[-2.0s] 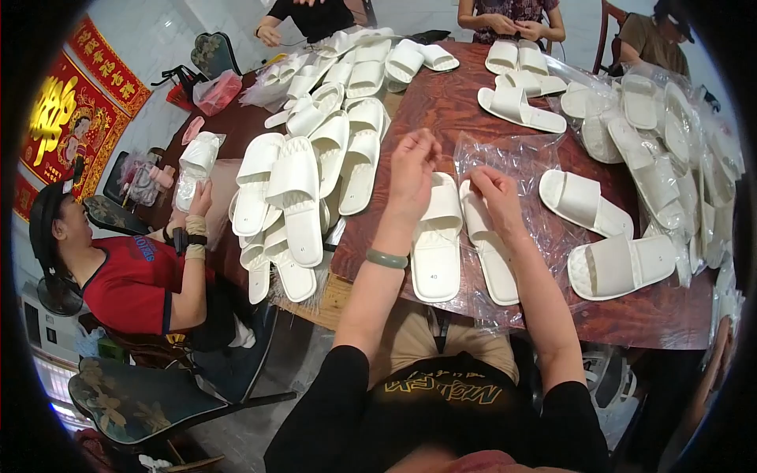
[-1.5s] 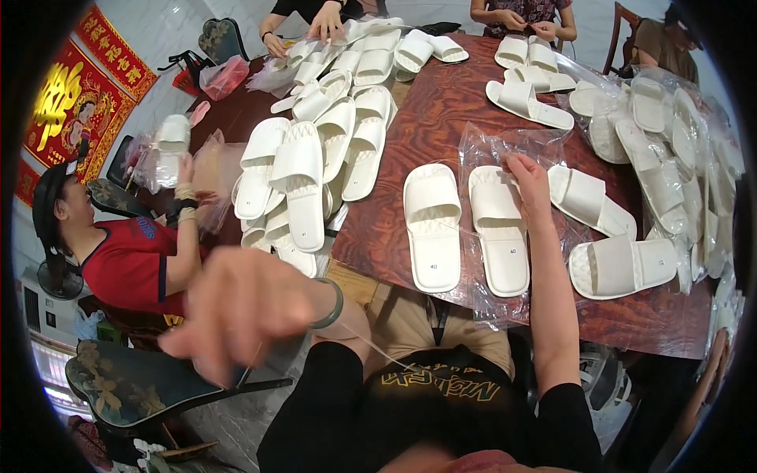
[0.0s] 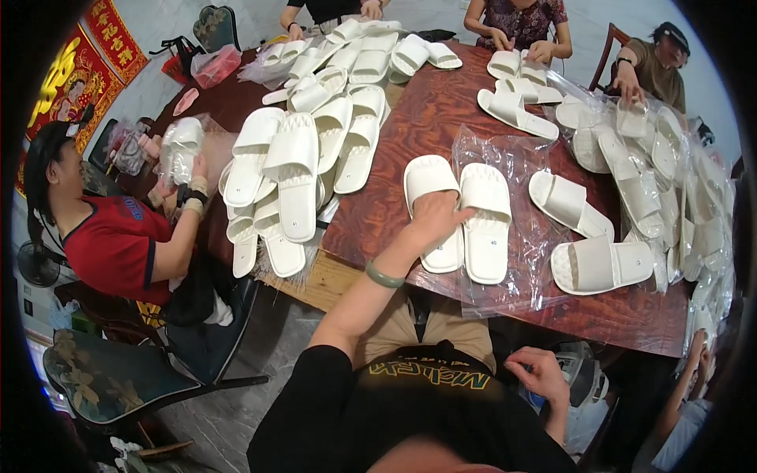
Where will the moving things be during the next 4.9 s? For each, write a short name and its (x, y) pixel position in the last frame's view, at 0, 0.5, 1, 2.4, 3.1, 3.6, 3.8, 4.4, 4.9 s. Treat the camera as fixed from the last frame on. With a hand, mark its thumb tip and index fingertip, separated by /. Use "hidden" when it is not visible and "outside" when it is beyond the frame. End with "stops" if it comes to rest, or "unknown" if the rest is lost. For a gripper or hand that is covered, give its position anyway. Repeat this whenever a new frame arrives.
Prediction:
white slipper: (433, 213) (429, 201) (409, 166) (427, 181) (317, 81) (271, 117) (250, 151) hidden hidden
white slipper: (485, 222) (495, 216) (473, 209) (477, 205) (376, 126) (300, 116) (304, 119) hidden hidden
clear plastic bag: (511, 219) (511, 219) (511, 219) (511, 219) (467, 207) (476, 209) (472, 206) (468, 200) (468, 200)
left hand: (472, 212)/(452, 209) (460, 185)/(447, 189) (426, 184)/(422, 188) (446, 195)/(439, 198) (334, 101)/(343, 98) (288, 107)/(277, 116) (277, 101)/(273, 105) (458, 244)/(480, 242) (465, 259)/(456, 251)
right hand: (508, 367)/(509, 363) (574, 283)/(564, 280) (486, 388)/(487, 382) (498, 220)/(493, 203) (468, 227)/(469, 203) (458, 231)/(462, 213) (466, 229)/(467, 214) (450, 288)/(455, 235) (569, 284)/(583, 264)

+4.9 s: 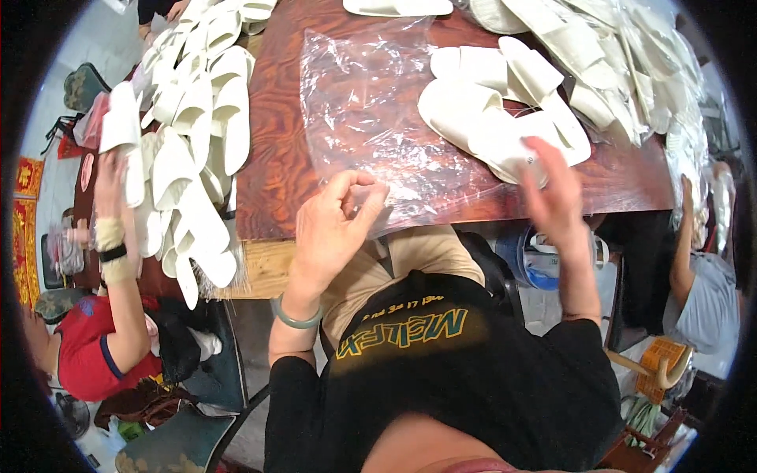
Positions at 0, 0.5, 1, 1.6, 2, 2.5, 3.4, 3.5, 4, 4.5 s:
white slipper: (483, 130) (483, 130) (468, 112) (329, 119) (332, 136) (346, 139) stops
white slipper: (544, 95) (510, 62) (488, 46) (413, 88) (407, 90) (412, 132) (413, 123) stops
clear plastic bag: (376, 124) (367, 117) (369, 109) (382, 141) stops
left hand: (378, 189)/(367, 183) (433, 153)/(406, 110) (444, 151)/(404, 105) (359, 186)/(339, 201) (318, 163)/(297, 192) (289, 158)/(297, 161) (354, 189)/(371, 194) (343, 175)/(360, 180) (341, 182)/(356, 180) (368, 234)/(371, 225)
right hand: (522, 169)/(530, 141) (508, 110)/(517, 68) (474, 62)/(469, 50) (350, 102)/(362, 81) (421, 65)/(422, 44) (426, 103)/(427, 71) (363, 144)/(373, 139) (370, 144)/(376, 138) (384, 164)/(384, 160) (385, 134)/(374, 139)

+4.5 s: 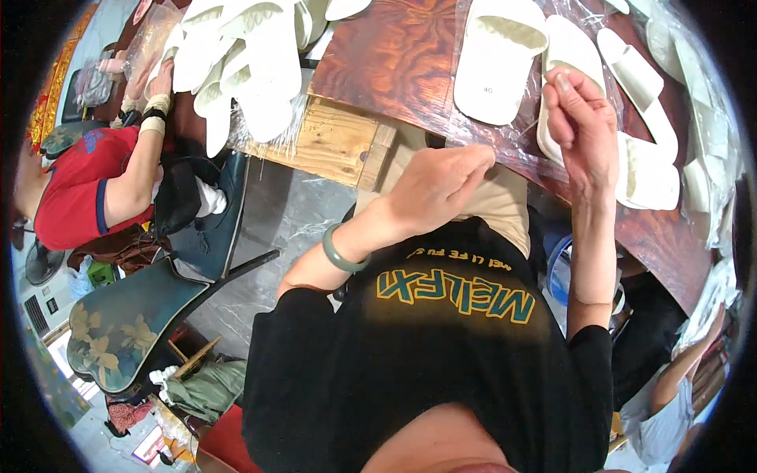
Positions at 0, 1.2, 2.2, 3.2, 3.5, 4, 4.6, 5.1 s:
thin white string: (520, 124) (461, 97) (495, 71) (493, 48) (493, 44) (492, 50) (483, 52) (518, 63)
left hand: (484, 161)/(489, 154) (399, 124)/(408, 128) (510, 47)/(510, 56) (534, 4)/outside (542, 12)/(533, 9) outside (527, 3)/(525, 1) outside
right hand: (564, 77)/(547, 74) (520, 65)/(517, 73) (517, 84)/(511, 83) (506, 54)/(505, 69) (508, 50)/(510, 66) (505, 56)/(506, 70) (503, 54)/(506, 71) (534, 78)/(520, 87)

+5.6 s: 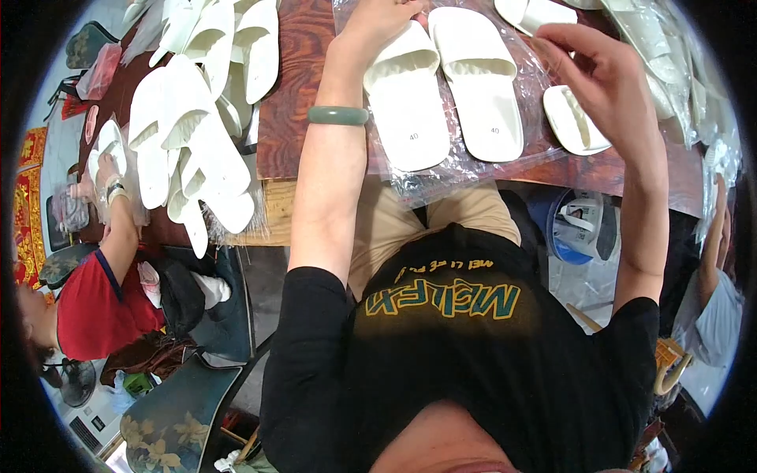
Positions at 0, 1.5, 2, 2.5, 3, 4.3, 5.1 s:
thin white string: (479, 26) (453, 17) (444, 12) (448, 11) outside outside outside
left hand: (422, 4)/(421, 14) (451, 8)/(453, 11) outside/(444, 4) (447, 1)/outside outside outside outside
right hand: (546, 52)/(542, 37) (488, 83)/(485, 72) (479, 73)/(478, 62) (481, 74)/(473, 60) outside outside outside

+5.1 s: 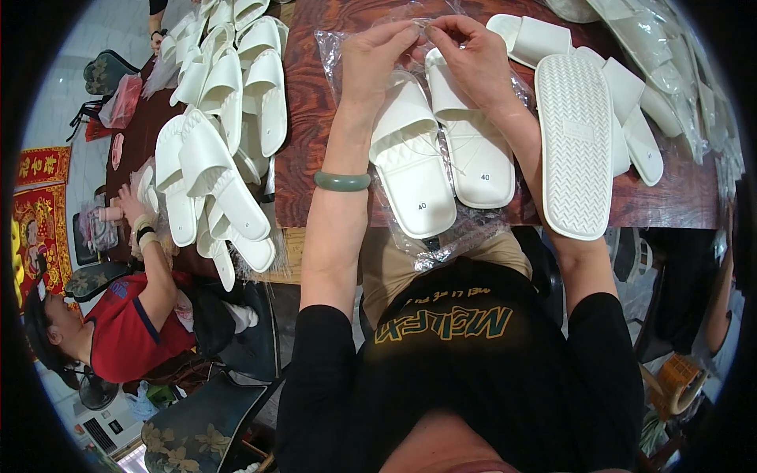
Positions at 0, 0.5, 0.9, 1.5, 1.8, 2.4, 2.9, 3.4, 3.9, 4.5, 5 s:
white slipper: (412, 156) (412, 156) (412, 156) (412, 156) (412, 156) (412, 156) (383, 135) (169, 107) (188, 144) stops
white slipper: (473, 132) (473, 132) (473, 132) (473, 132) (473, 132) (473, 132) (449, 132) (208, 139) (186, 136) stops
white slipper: (574, 145) (574, 145) (574, 145) (574, 145) (574, 145) (574, 145) (574, 145) (574, 145) (574, 145) (537, 76) (486, 68)
clear plastic bag: (442, 140) (442, 140) (442, 140) (442, 140) (442, 140) (442, 140) (442, 140) (421, 132) (443, 123) (469, 191) (447, 156)
thin white string: (423, 35) (425, 36) (425, 38) (427, 38) (426, 41) (365, 108) (322, 165) hidden hidden hidden hidden
left hand: (412, 31)/(417, 24) (413, 33)/(418, 26) (415, 34)/(419, 28) (419, 36)/(423, 29) (415, 37)/(420, 32) (361, 254)/(357, 249) (422, 105)/(409, 121) (160, 111)/(169, 118) (162, 109)/(163, 105) (527, 39)/(501, 29) (463, 28)/(447, 44)
right hand: (433, 32)/(433, 27) (432, 32)/(432, 28) (432, 34)/(433, 29) (434, 34)/(436, 29) (436, 36)/(437, 33) (458, 12)/(449, 14) (453, 21)/(439, 39) (429, 51)/(426, 58) (407, 65)/(413, 64) (375, 130)/(377, 124) (403, 108)/(392, 93)

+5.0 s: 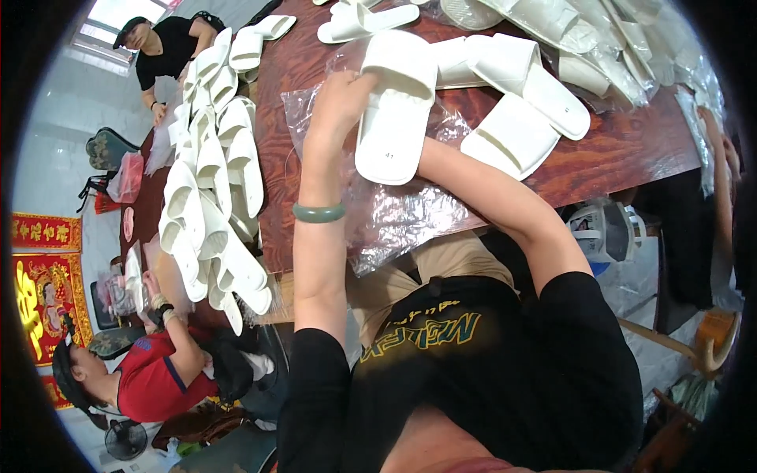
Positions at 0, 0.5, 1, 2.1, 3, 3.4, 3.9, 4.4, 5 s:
white slipper: (394, 106) (411, 119) (430, 121) (361, 146) (282, 164) (290, 181) (377, 195) (381, 201) (341, 204)
white slipper: (529, 83) (529, 83) (524, 71) (413, 140) (411, 138) (408, 118) (397, 77) (404, 87) (370, 158)
clear plastic bag: (384, 189) (354, 170) stops
left hand: (372, 79)/(368, 95) (387, 95)/(388, 110) (422, 123)/(410, 129) (353, 115)/(358, 120) (281, 163)/(292, 150) (282, 170)/(294, 156) (364, 171)/(356, 159) (365, 175)/(365, 179) (333, 178)/(339, 184)
right hand: (350, 158)/(339, 147) (452, 178)/(456, 169) (513, 61)/(527, 52) (432, 124)/(412, 78) (433, 111)/(417, 80) (443, 89)/(419, 49) (429, 58)/(408, 18) (417, 59)/(416, 7) (388, 135)/(362, 135)

